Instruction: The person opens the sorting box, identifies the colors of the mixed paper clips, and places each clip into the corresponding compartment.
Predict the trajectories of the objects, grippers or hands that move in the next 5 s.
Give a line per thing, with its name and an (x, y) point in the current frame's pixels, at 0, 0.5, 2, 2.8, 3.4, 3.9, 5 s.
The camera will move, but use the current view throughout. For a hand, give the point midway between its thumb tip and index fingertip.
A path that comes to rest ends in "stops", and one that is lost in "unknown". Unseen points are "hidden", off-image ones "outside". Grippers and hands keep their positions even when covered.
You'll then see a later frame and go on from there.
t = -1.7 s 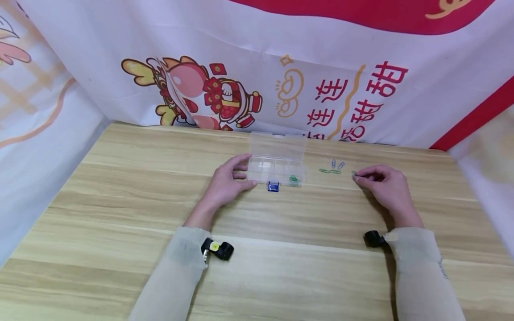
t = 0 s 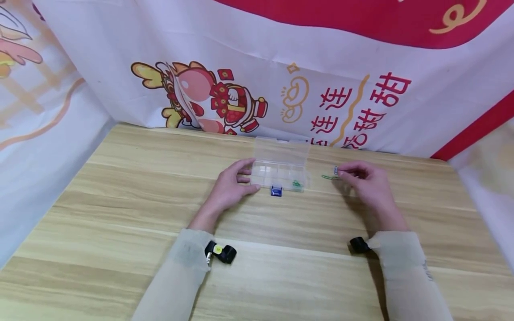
blue paper clip: (337, 169) (304, 169) (297, 178) stops
right hand: (334, 170) (302, 169) (366, 170) (355, 180) (356, 181) (356, 182) (361, 175)

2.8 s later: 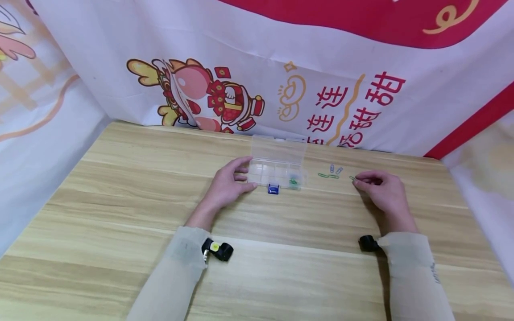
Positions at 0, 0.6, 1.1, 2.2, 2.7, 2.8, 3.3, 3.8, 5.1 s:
green paper clip: (353, 178) (353, 180) (353, 180) (358, 173) (338, 176) (333, 176) (300, 179) (298, 180) hidden
right hand: (351, 178) (351, 179) (352, 180) (356, 173) (337, 175) (331, 175) (300, 178) (297, 179) (346, 171)

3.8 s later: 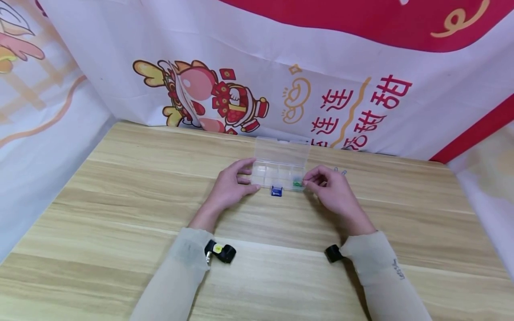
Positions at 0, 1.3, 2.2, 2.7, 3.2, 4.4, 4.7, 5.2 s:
green paper clip: (337, 179) (337, 179) (338, 178) (339, 179) (349, 173) (315, 179) (303, 181) (301, 183)
right hand: (301, 181) (350, 174) (338, 179) (340, 178) (347, 172) (314, 180) (304, 181) (302, 182)

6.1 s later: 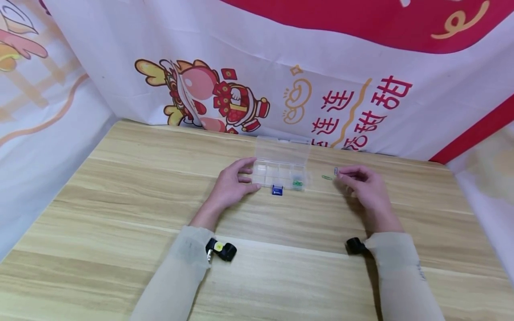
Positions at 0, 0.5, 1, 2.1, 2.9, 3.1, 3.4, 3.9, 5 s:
green paper clip: (327, 177) (327, 177) (327, 177) (328, 178) (337, 171) (337, 171) (323, 176) (301, 179) (301, 179)
right hand: (334, 173) (340, 175) (330, 177) (328, 179) (335, 171) (334, 171) (323, 174) (302, 178) (303, 178)

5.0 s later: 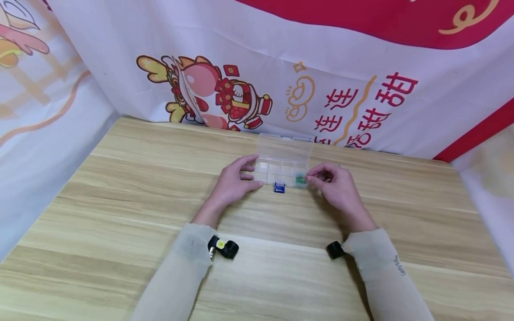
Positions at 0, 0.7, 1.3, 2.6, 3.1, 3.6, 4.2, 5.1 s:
blue paper clip: hidden (346, 173) (347, 173) (353, 161) (328, 167) (306, 168) (304, 170) hidden
right hand: (306, 176) (347, 170) (343, 174) (349, 162) (326, 168) (305, 168) (304, 168) (351, 168)

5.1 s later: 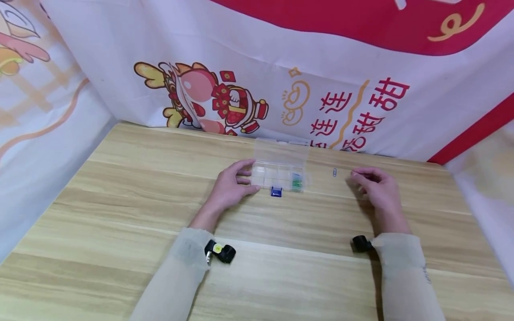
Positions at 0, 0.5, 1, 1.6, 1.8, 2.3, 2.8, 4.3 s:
right hand: (347, 171) (335, 172) (336, 173) (335, 175) (335, 175) (339, 168) (337, 167) unknown

